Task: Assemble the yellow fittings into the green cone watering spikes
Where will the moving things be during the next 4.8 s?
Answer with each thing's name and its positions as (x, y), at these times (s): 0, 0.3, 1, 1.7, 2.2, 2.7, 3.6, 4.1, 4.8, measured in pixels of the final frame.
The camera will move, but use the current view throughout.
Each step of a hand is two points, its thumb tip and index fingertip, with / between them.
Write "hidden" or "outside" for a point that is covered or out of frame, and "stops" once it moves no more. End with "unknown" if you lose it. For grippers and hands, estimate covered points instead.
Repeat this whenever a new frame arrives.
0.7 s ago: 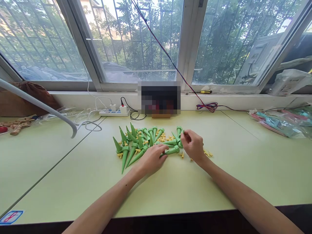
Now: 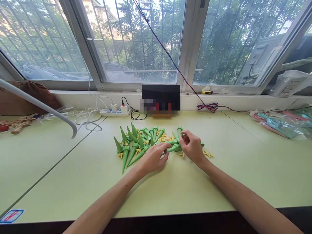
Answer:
green cone watering spike: (173, 149) (170, 149) (167, 146) (167, 149) stops
left hand: (167, 153)/(171, 150) (167, 149)/(169, 151) (168, 147)/(168, 149) (170, 153)/(164, 157) (170, 153)/(163, 158) (168, 153)/(162, 158) (169, 148)/(161, 154) stops
right hand: (180, 137)/(181, 137) (184, 136)/(184, 134) (168, 152)/(165, 150) (172, 156)/(168, 153) (172, 152)/(173, 153) (172, 155)/(173, 158) (172, 154)/(173, 156) (172, 154)/(175, 156) (172, 153)/(172, 156)

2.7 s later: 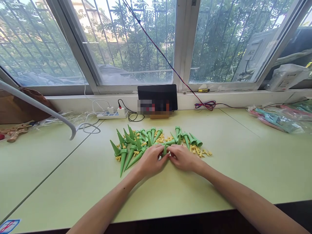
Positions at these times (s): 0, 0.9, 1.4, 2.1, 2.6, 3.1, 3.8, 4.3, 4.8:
left hand: (167, 154)/(162, 159) (167, 149)/(160, 155) (167, 149)/(160, 155) (167, 149)/(160, 155) (169, 150)/(161, 156) (169, 152)/(162, 158) (169, 152)/(162, 158) (168, 150)/(163, 156) (168, 148)/(166, 152)
right hand: (172, 156)/(172, 159) (172, 155)/(172, 157) (172, 154)/(175, 156) (171, 153)/(172, 157) (171, 153)/(170, 156) (171, 152)/(170, 157) (171, 148)/(167, 149) (171, 145)/(168, 146) (170, 146)/(168, 145)

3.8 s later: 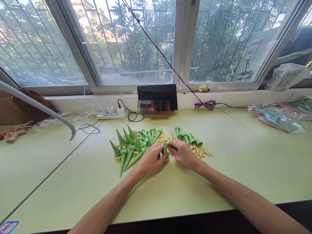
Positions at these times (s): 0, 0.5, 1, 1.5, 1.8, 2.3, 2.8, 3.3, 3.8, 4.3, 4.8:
green cone watering spike: (165, 150) (165, 150) (163, 149) (162, 149) (162, 148) (160, 147) (161, 146) (161, 146) (159, 145) (161, 146) (161, 148)
left hand: (169, 152)/(162, 158) (168, 150)/(163, 156) (168, 148)/(166, 152) (169, 148)/(164, 152) (168, 147)/(162, 151) (166, 146)/(163, 149) (167, 146)/(162, 150) (168, 145)/(164, 149) (166, 143)/(162, 147) (165, 142)/(164, 147) (166, 142)/(158, 150)
right hand: (171, 148)/(167, 150) (171, 145)/(168, 146) (170, 146)/(168, 145) (169, 147)/(167, 144) (168, 146)/(167, 142) (165, 150)/(165, 147) (165, 149)/(167, 150) (167, 145)/(170, 148) (166, 147)/(168, 149) (168, 145)/(169, 148) (167, 148)/(168, 151)

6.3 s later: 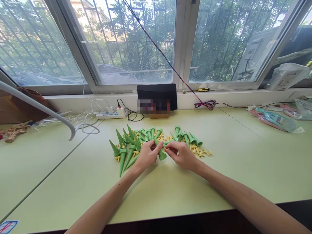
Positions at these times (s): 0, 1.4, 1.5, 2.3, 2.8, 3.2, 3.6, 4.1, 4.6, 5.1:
green cone watering spike: (161, 152) (163, 146) stops
left hand: (165, 142)/(156, 151) (162, 141)/(165, 148) (160, 141)/(165, 147) (166, 145)/(165, 143) (166, 147)/(164, 144) stops

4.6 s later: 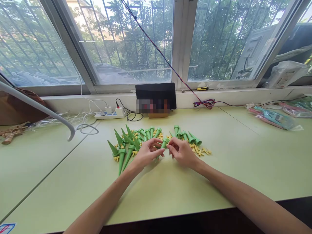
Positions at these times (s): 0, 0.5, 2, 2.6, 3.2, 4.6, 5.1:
left hand: (166, 149)/(163, 144) (166, 149)/(163, 144) (167, 149)/(163, 144) (166, 149)/(163, 144) (166, 149)/(163, 143) (162, 143)/(166, 145) (163, 140)/(164, 147)

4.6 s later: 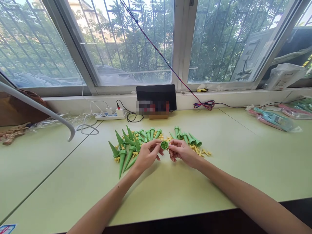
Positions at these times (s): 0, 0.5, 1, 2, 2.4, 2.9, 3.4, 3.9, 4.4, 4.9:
left hand: (162, 144)/(166, 146) (164, 141)/(165, 148) (165, 142)/(166, 149) (166, 151)/(167, 141) (165, 150)/(165, 137) (167, 150)/(165, 141) (165, 145)/(167, 146) (166, 144)/(165, 152) (167, 146)/(166, 151) (167, 147)/(164, 151)
right hand: (167, 144)/(170, 149) (167, 146)/(170, 151) (166, 148)/(170, 153) (164, 151)/(170, 155) (165, 150)/(170, 154) stops

